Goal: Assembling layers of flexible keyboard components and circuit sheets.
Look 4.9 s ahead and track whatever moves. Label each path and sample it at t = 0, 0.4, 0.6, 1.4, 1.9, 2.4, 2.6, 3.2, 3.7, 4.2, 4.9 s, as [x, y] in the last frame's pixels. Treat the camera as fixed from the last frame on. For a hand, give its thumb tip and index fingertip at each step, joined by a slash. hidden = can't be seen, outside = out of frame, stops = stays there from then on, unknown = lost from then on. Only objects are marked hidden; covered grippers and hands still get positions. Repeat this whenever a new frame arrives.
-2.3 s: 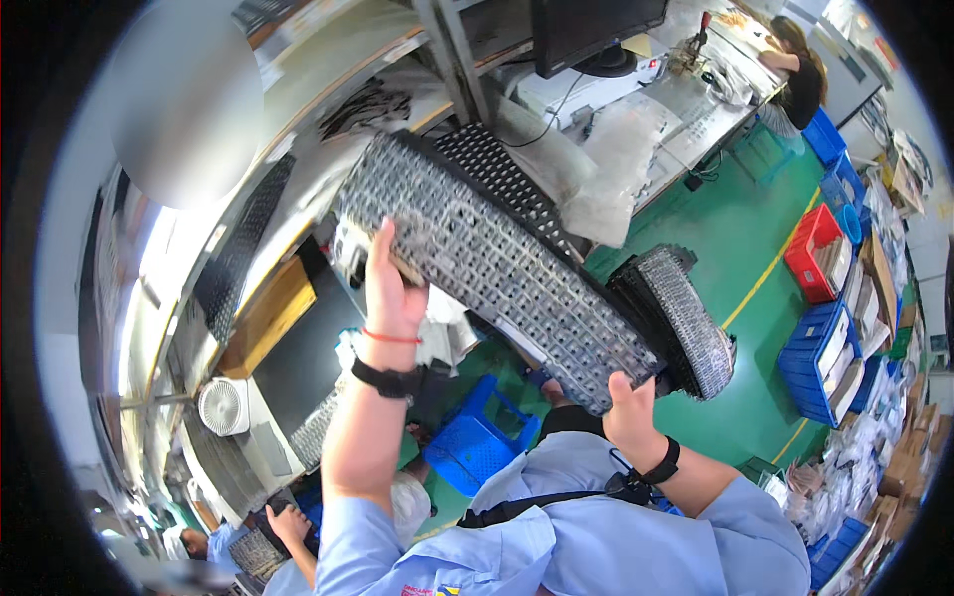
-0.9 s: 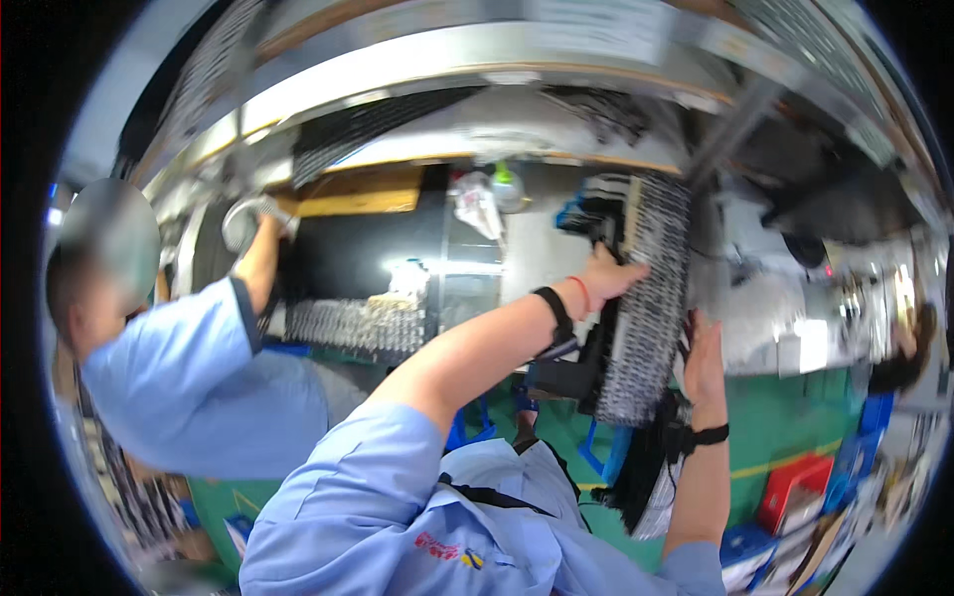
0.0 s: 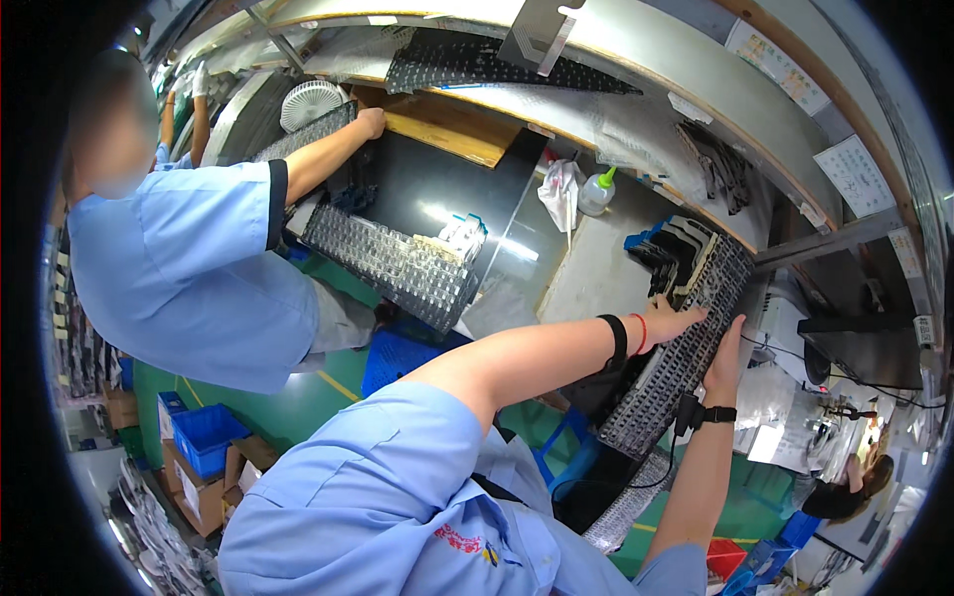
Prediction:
stack of silver keyboard sheets: [683, 350] [646, 379] stops
left hand: [704, 314]/[655, 298] [538, 229]/[538, 230] [434, 211]/[424, 208] [501, 247]/[489, 229] [462, 238]/[463, 244] [329, 408]/[328, 396] [318, 448]/[317, 442] [342, 517]/[351, 502] [403, 473]/[400, 470] [580, 513]/[568, 495] [613, 500]/[599, 483]
right hand: [742, 316]/[712, 305] [756, 407]/[738, 380] [751, 454]/[732, 418] [703, 476]/[692, 436] [686, 484]/[672, 437] [488, 460]/[472, 421] [408, 464]/[399, 428] [400, 584]/[404, 557] outside [633, 543]/[636, 530] [629, 504]/[632, 495]

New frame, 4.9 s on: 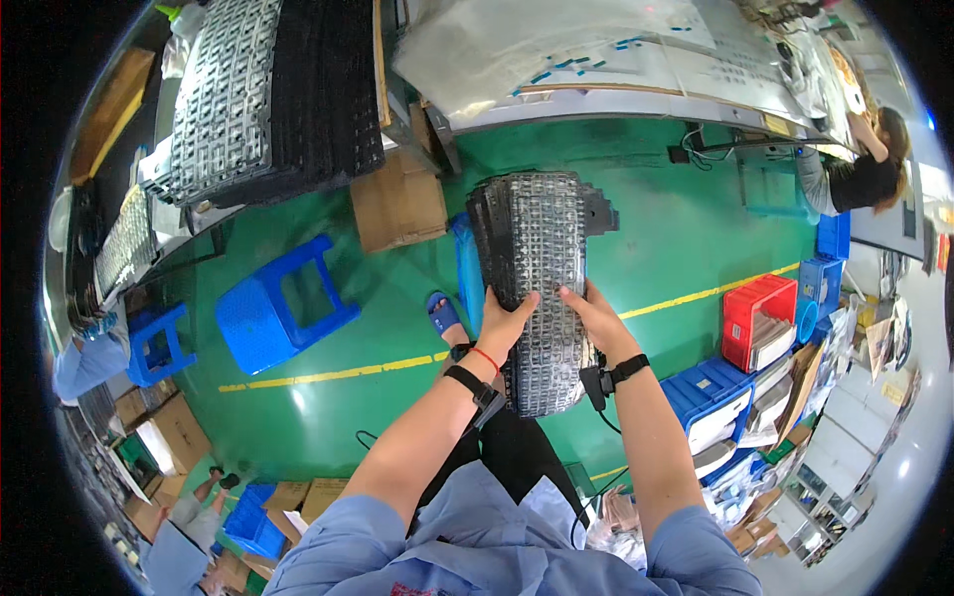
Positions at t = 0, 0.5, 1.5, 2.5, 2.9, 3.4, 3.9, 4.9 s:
left hand: [535, 295]/[508, 284] [537, 300]/[504, 285] [515, 322]/[495, 299] [500, 244]/[498, 248] [523, 261]/[501, 247] [528, 276]/[500, 247] [524, 290]/[506, 252] [508, 277]/[520, 272]
right hand: [560, 288]/[569, 272] [545, 296]/[558, 277] [597, 331]/[607, 306] [548, 248]/[554, 239] [537, 265]/[556, 239] [545, 275]/[562, 246] [541, 290]/[569, 259] [570, 374]/[573, 316]

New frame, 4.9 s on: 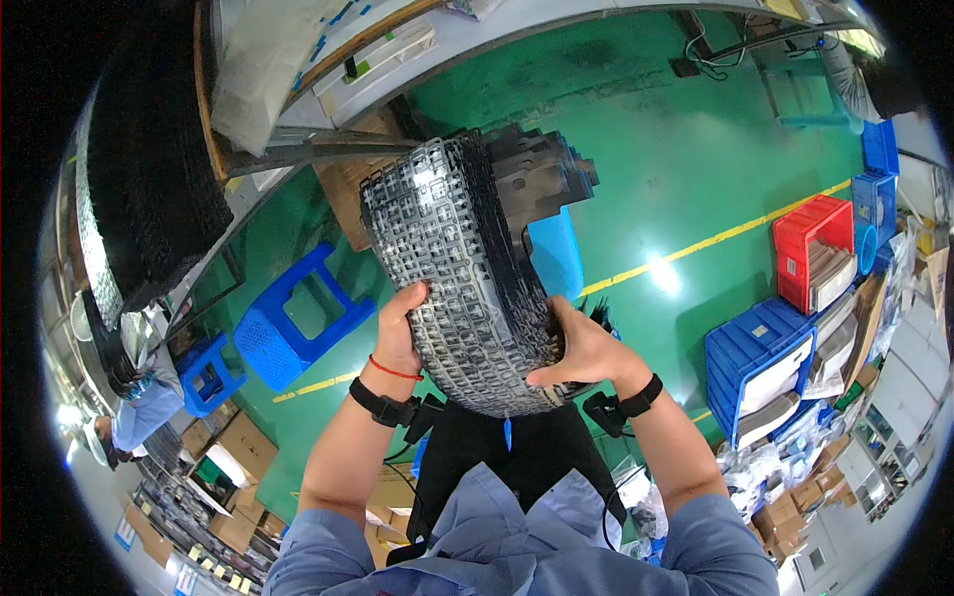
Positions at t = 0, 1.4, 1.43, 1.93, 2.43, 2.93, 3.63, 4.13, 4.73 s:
stack of silver keyboard sheets: [462, 283] [412, 440] [403, 443] [286, 421] [266, 351] [271, 346] [256, 359] stops
left hand: [419, 286]/[450, 267] [366, 437]/[399, 416] [358, 441]/[390, 419] [256, 414]/[273, 401] [243, 346]/[256, 339] [247, 336]/[258, 329] [211, 381]/[215, 368] [419, 290]/[430, 278] [449, 241]/[443, 241]
right hand: [532, 384]/[545, 301] [470, 520]/[505, 445] [461, 522]/[495, 447] [309, 466]/[324, 416] [285, 381]/[298, 341] [287, 369]/[291, 327] [308, 390]/[309, 358] [535, 250]/[572, 228] [485, 263]/[521, 229]

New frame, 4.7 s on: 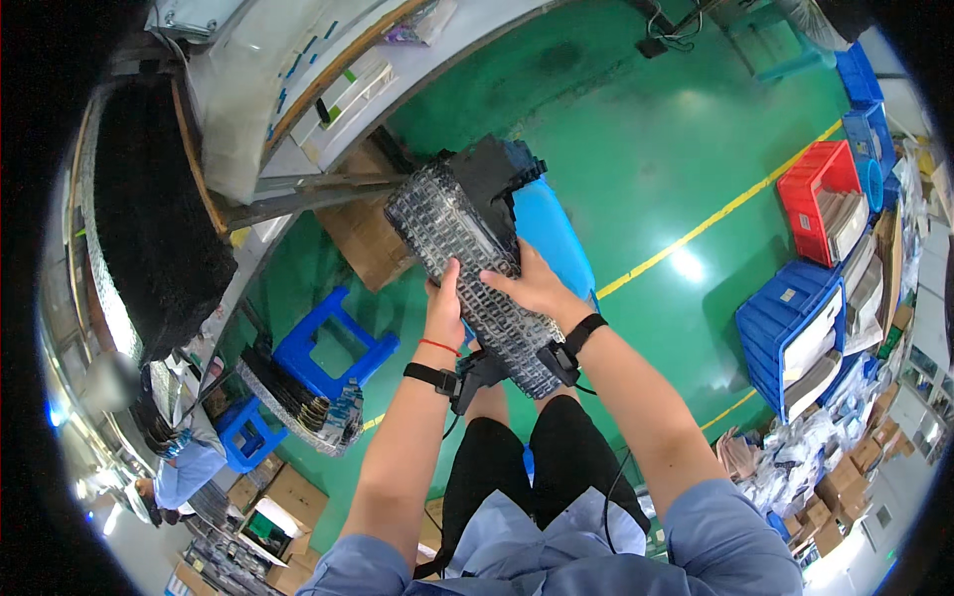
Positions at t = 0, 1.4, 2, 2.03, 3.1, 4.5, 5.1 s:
stack of silver keyboard sheets: [477, 280] [458, 279] [450, 324] [450, 325] [393, 482] [283, 407] [278, 405]
left hand: [447, 262]/[445, 264] [461, 285]/[452, 268] [429, 330]/[454, 317] [429, 331]/[454, 318] [347, 461]/[358, 439] [266, 403]/[275, 389] [268, 416]/[276, 401]
right hand: [484, 276]/[517, 237] [483, 300]/[525, 241] [507, 401]/[530, 335] [507, 403]/[531, 336] [546, 398]/[502, 414] [336, 455]/[344, 446] [351, 468]/[362, 461]

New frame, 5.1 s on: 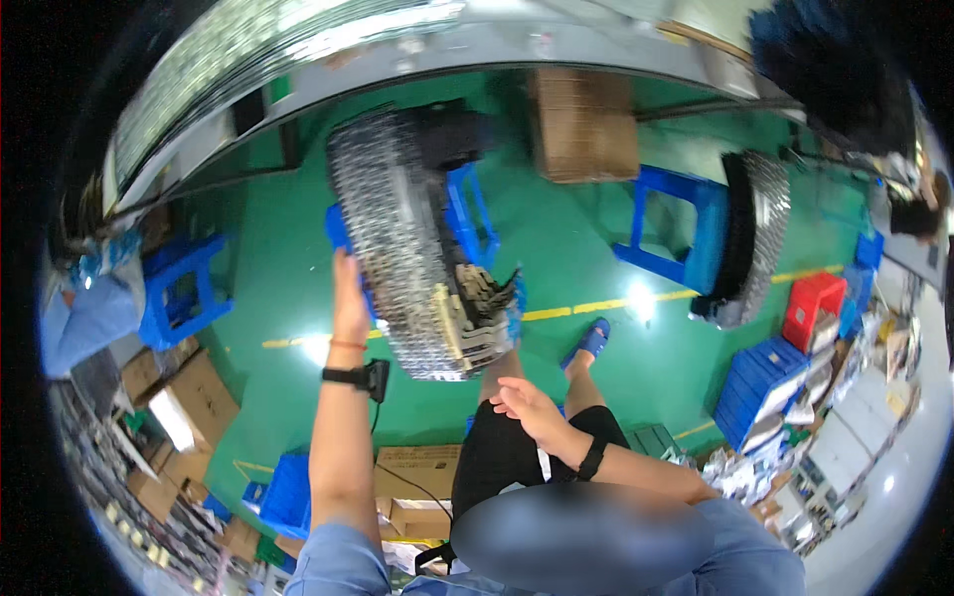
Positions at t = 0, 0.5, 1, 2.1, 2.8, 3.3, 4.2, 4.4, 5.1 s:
stack of black-backed keyboard sheets: [760, 238] [760, 238] [752, 234] [740, 235] [749, 245] [786, 255] [789, 256] [785, 266] [860, 327]
left hand: [351, 258]/[357, 240] [517, 346]/[514, 318] [723, 221]/[691, 216] [713, 309]/[685, 291] [717, 317]/[699, 288] [755, 314]/[728, 292] [759, 219]/[758, 221] [746, 238]/[741, 239] [837, 313]/[836, 302]
right hand: [506, 389]/[498, 381] [757, 322]/[751, 312] [762, 241]/[755, 235] [739, 267]/[739, 259] [754, 267]/[742, 266] [784, 272]/[773, 257] [776, 314]/[772, 287] [772, 337]/[768, 310] [811, 329]/[779, 298]

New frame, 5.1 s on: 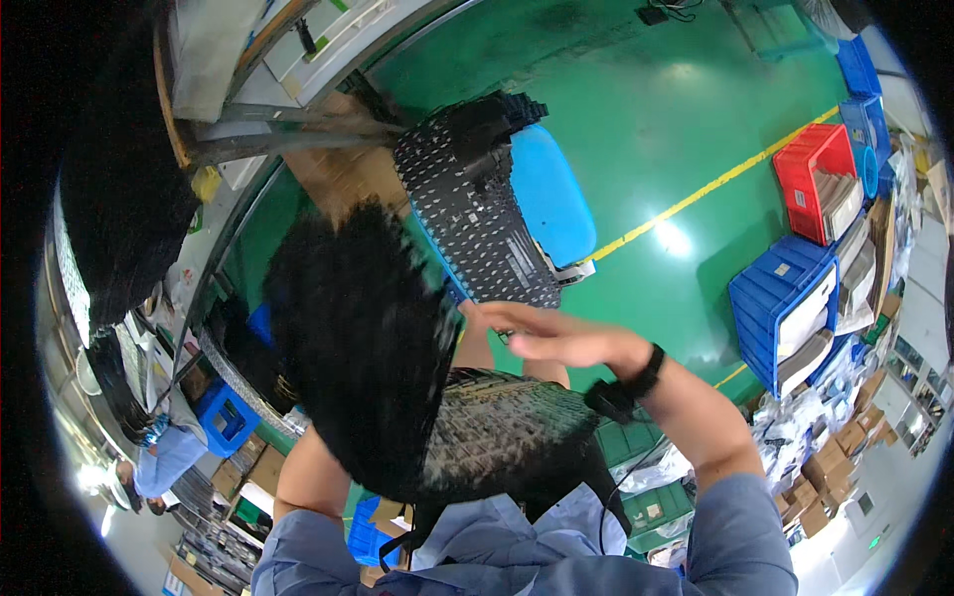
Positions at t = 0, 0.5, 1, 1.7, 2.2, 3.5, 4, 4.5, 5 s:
stack of black-backed keyboard sheets: [410, 395] [358, 388] [368, 380] [457, 250] [463, 232] [474, 229] [483, 222] [481, 216] [509, 175]
stack of black dotted keyboard sheets: [474, 216] [474, 216] [474, 216] hidden hidden hidden [418, 193] [413, 188] [424, 166]
left hand: [337, 387]/[399, 337] [370, 329]/[382, 315] [374, 328]/[404, 320] [378, 205]/[400, 191] [413, 227]/[437, 217] [444, 248]/[462, 244] [470, 245]/[472, 241] [472, 245]/[470, 231] [517, 228]/[483, 197]
right hand: [515, 348]/[483, 301] [476, 453]/[448, 438] [516, 471]/[462, 451] [500, 316]/[518, 274] [497, 289]/[526, 248] [518, 240]/[547, 211] [503, 250]/[530, 219] [499, 247]/[521, 215] [559, 234]/[562, 180]

